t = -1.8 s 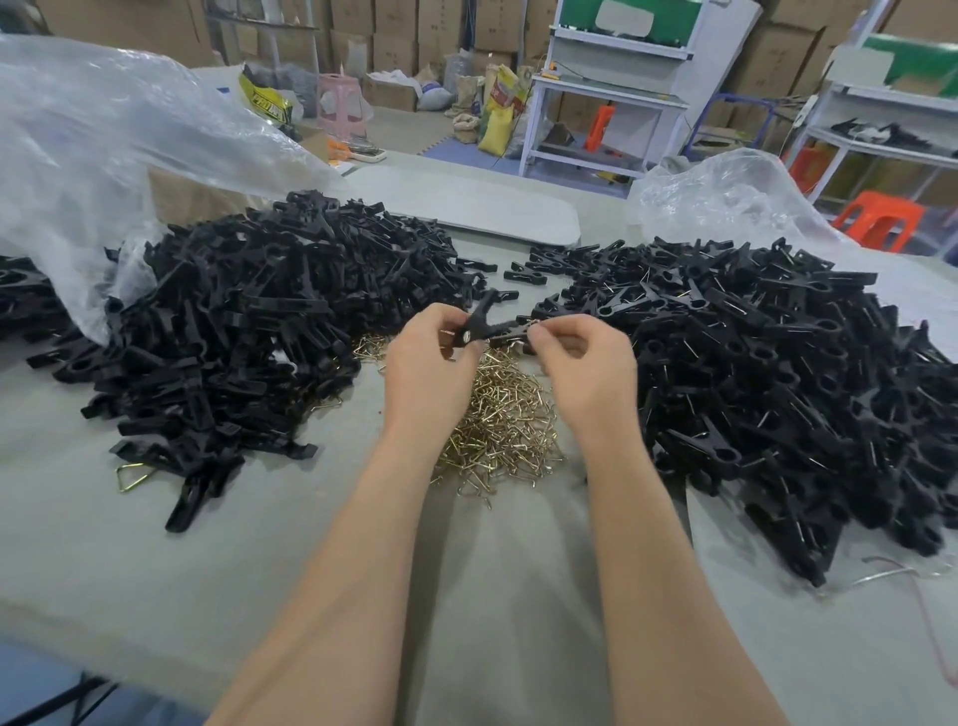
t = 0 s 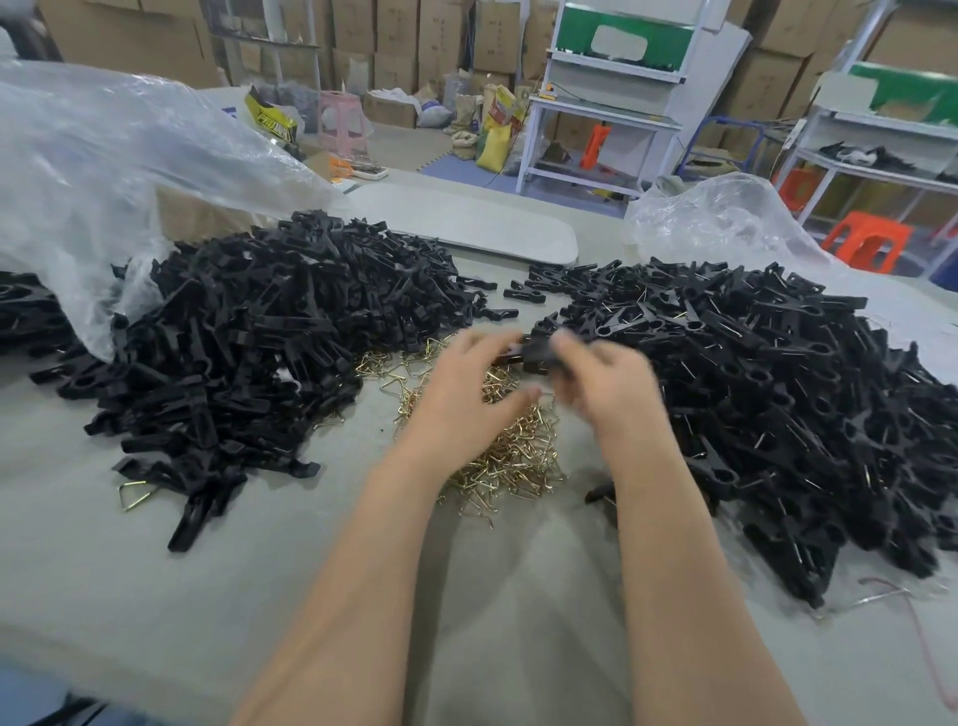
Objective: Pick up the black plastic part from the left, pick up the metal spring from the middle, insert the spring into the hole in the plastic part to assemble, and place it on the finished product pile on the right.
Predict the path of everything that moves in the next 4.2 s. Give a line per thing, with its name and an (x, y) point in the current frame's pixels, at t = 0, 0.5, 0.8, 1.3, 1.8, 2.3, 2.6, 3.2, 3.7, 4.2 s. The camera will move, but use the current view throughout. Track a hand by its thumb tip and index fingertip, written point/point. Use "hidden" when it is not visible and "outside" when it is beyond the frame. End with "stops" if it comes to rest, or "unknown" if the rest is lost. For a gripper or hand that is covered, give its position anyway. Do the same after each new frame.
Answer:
black plastic clip part: hidden hidden (342, 290) (476, 337) (464, 350) (466, 358) (507, 362) (454, 337) (514, 369) (501, 340)
black plastic clip part: hidden hidden hidden (530, 331) (526, 372) (535, 390) (542, 379) (520, 376) (537, 353) (512, 340)
left hand: (540, 383)/(530, 330) (359, 300)/(345, 269) (358, 293)/(347, 257) (491, 338)/(494, 319) (476, 347)/(481, 333) (487, 351)/(483, 334) (517, 374)/(518, 364) (438, 328)/(459, 321) (509, 361)/(515, 356) (496, 352)/(506, 341)
right hand: (556, 328)/(547, 354) (354, 324)/(369, 273) unknown

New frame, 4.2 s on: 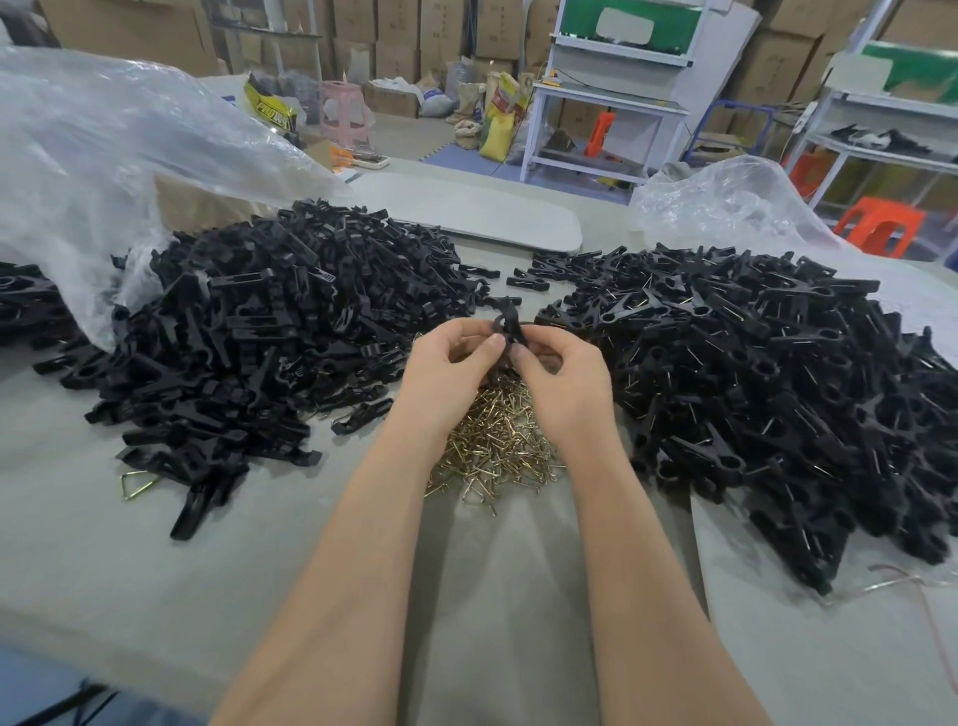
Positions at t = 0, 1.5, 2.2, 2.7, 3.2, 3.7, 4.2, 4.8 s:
black plastic clip part: (503, 326) (496, 326) (456, 293) (453, 292) (455, 297) (517, 348) (524, 370) (548, 360)
black plastic clip part: (513, 326) (510, 339) (460, 294) (457, 293) (460, 298) (521, 347) (528, 367) (552, 360)
metal spring: hidden hidden hidden (485, 392) (490, 361) (548, 348) (549, 366) (561, 358)
left hand: (498, 339)/(508, 327) (500, 319)/(506, 315) (448, 308)/(453, 309) (452, 310)/(453, 316) (451, 310)/(452, 309) (503, 361)/(507, 340) (518, 381)/(528, 357) (548, 377)/(551, 349)
right hand: (514, 346)/(503, 326) (522, 337)/(510, 336) (502, 345)/(485, 369) (481, 387)/(491, 377) (499, 356)/(490, 357) (565, 342)/(554, 325) (550, 367)/(562, 347) (559, 337)/(516, 370)

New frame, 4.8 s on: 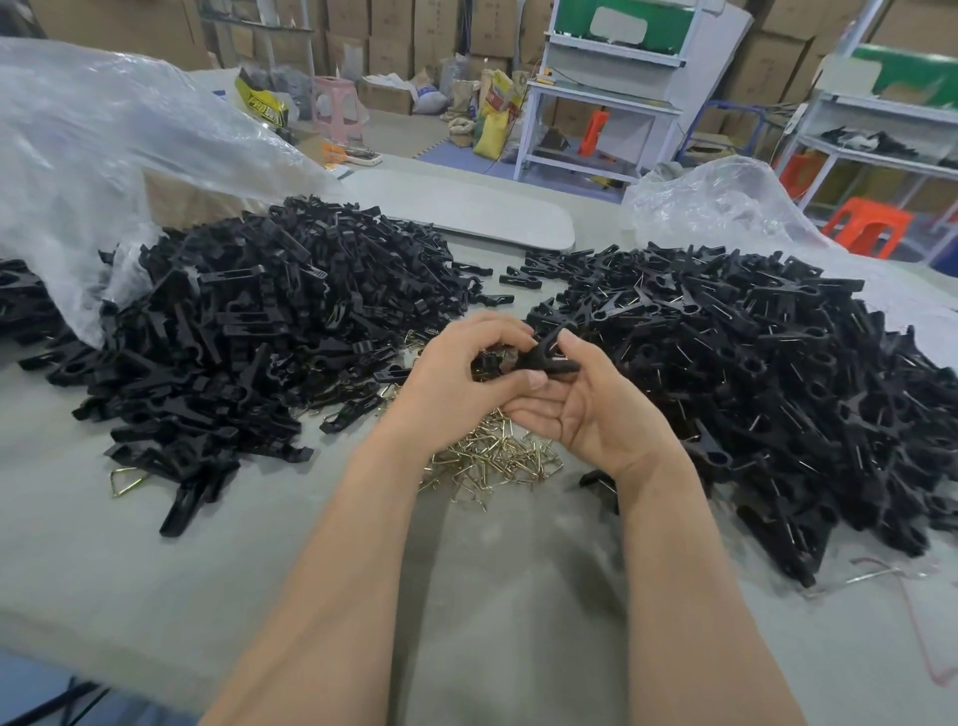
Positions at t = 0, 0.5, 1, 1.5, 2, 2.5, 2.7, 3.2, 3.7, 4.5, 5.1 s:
black plastic clip part: (539, 356) (532, 349) (545, 310) hidden hidden hidden hidden hidden hidden hidden hidden
black plastic clip part: (543, 356) (537, 349) (548, 310) hidden hidden hidden hidden hidden hidden hidden hidden
black plastic clip part: hidden hidden (384, 312) (443, 307) (486, 331) (496, 327) (490, 321) (499, 327) (500, 333) (443, 291) (448, 298)
black plastic clip part: hidden hidden hidden (516, 320) (526, 335) (505, 330) (510, 321) (511, 327) (509, 333) (447, 291) (453, 298)
metal spring: hidden hidden hidden hidden hidden hidden hidden hidden hidden (490, 369) (507, 345)
left hand: (539, 373)/(542, 345) (535, 367)/(546, 333) (388, 307)/(389, 288) (449, 310)/(444, 280) (486, 337)/(487, 330) (499, 343)/(497, 330) (494, 338)/(491, 317) (501, 336)/(512, 325) (497, 324)/(509, 318) (429, 301)/(438, 298) (443, 306)/(455, 303)
right hand: (550, 334)/(507, 367) (557, 322)/(500, 365) (535, 311)/(564, 288) (510, 337)/(501, 339) (522, 335)/(528, 319) (514, 323)/(496, 322) (512, 336)/(503, 315) (517, 339)/(512, 323) (516, 337)/(504, 327) (494, 367)/(486, 371) (514, 343)/(509, 344)

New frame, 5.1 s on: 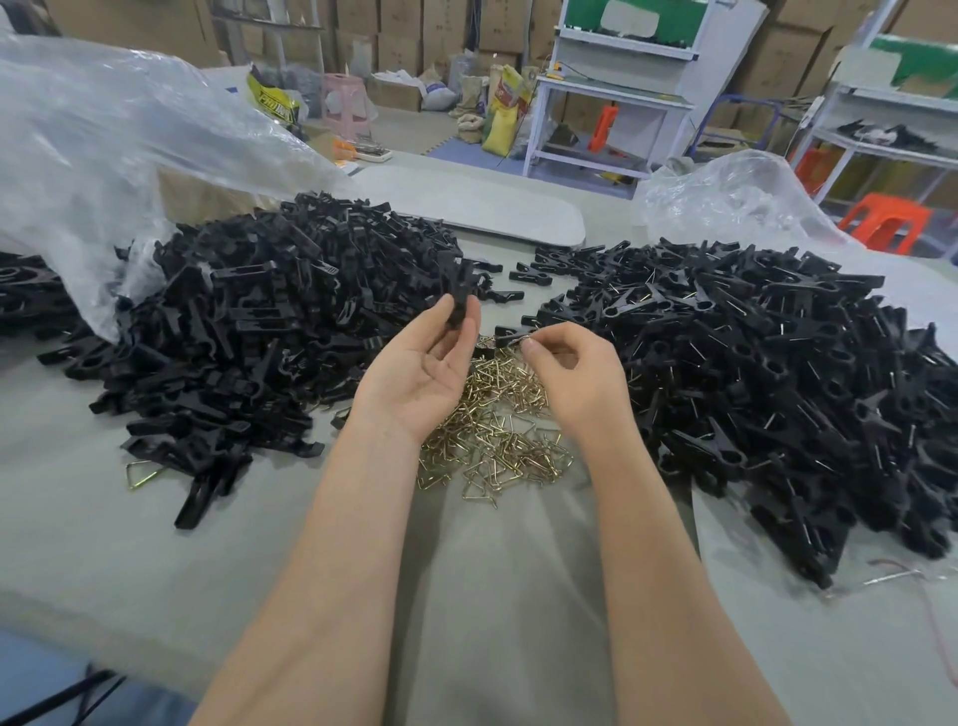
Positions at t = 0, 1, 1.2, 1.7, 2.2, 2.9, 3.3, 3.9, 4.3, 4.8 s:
black plastic clip part: (460, 293) (515, 343) (518, 345) (528, 352) (561, 355) (684, 234) hidden hidden hidden hidden
black plastic clip part: (464, 293) (520, 340) (523, 342) (532, 352) (565, 355) (689, 234) hidden hidden hidden hidden
metal spring: (518, 341) (560, 324) (552, 335) (543, 349) (570, 352) hidden hidden hidden hidden hidden
black plastic clip part: hidden hidden hidden hidden hidden (428, 286) (369, 311) (464, 299) (508, 344) (433, 317)
black plastic clip part: hidden hidden hidden hidden hidden hidden (455, 347) (517, 308) (528, 346) (482, 352)
left hand: (454, 302)/(466, 299) (500, 356)/(507, 331) (502, 354)/(509, 330) (520, 365)/(526, 347) (557, 373)/(558, 349) (451, 292)/(433, 252) (375, 304)/(368, 287) (462, 311)/(462, 283) (513, 346)/(536, 327) (429, 301)/(439, 298)
right hand: (525, 339)/(520, 340) (565, 325)/(567, 323) (551, 330)/(554, 333) (541, 342)/(544, 349) (560, 319)/(512, 368) (703, 215)/(639, 238) (444, 353)/(452, 325) (511, 320)/(515, 303) (531, 334)/(534, 326) (476, 345)/(478, 335)

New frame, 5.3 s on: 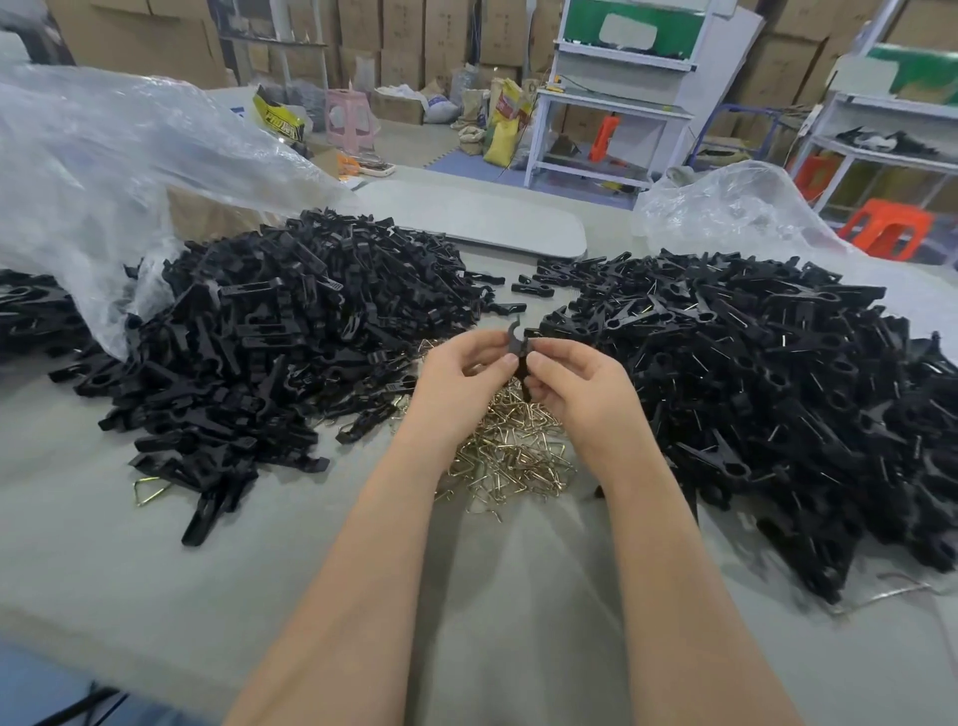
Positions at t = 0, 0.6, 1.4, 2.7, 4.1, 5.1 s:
black plastic clip part: (516, 343) (516, 346) (519, 346) (501, 335) (426, 329) (478, 322)
black plastic clip part: (522, 356) (525, 346) (528, 346) (511, 338) (432, 329) (484, 324)
left hand: (513, 356)/(520, 333) (518, 365)/(514, 347) (518, 360)/(513, 348) (492, 304)/(492, 323) (405, 321)/(443, 337) (456, 309)/(475, 338)
right hand: (524, 361)/(523, 344) (529, 359)/(534, 341) (535, 352)/(536, 342) (541, 336)/(529, 342) (536, 367)/(525, 368) (538, 365)/(520, 351)

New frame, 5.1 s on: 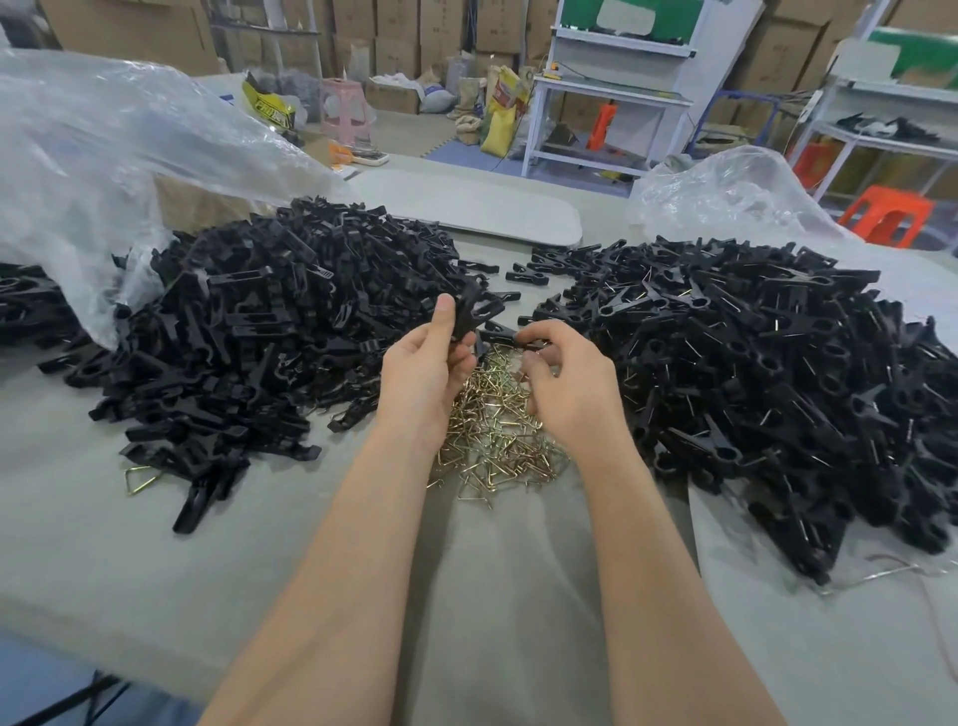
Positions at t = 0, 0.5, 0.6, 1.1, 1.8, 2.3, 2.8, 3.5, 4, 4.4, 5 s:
black plastic clip part: (470, 310) (527, 330) (534, 329) (499, 307) (520, 348) (526, 350) (538, 361) (550, 354) (532, 340) hidden hidden
black plastic clip part: (476, 311) (533, 331) (540, 330) (504, 307) (525, 348) (531, 350) (543, 361) (555, 354) (537, 340) hidden hidden
metal spring: (522, 346) (526, 343) (527, 343) (531, 340) (551, 328) (549, 341) (550, 357) (563, 343) hidden hidden hidden
left hand: (448, 296)/(467, 326) (509, 324)/(507, 330) (518, 328)/(516, 328) (504, 323)/(501, 324) (504, 355)/(511, 331) (514, 359)/(520, 337) (539, 379)/(547, 356) (559, 366)/(563, 333) (533, 357)/(529, 344) (402, 324)/(407, 288) (410, 314)/(410, 294)
right hand: (531, 352)/(513, 338) (535, 327)/(518, 334) (548, 337)/(520, 334) (542, 342)/(541, 334) (558, 326)/(562, 327) (552, 334)/(554, 341) (547, 349)/(549, 355) (561, 324)/(494, 353) (567, 305)/(499, 367) (578, 267)/(594, 280) (466, 344)/(483, 337)

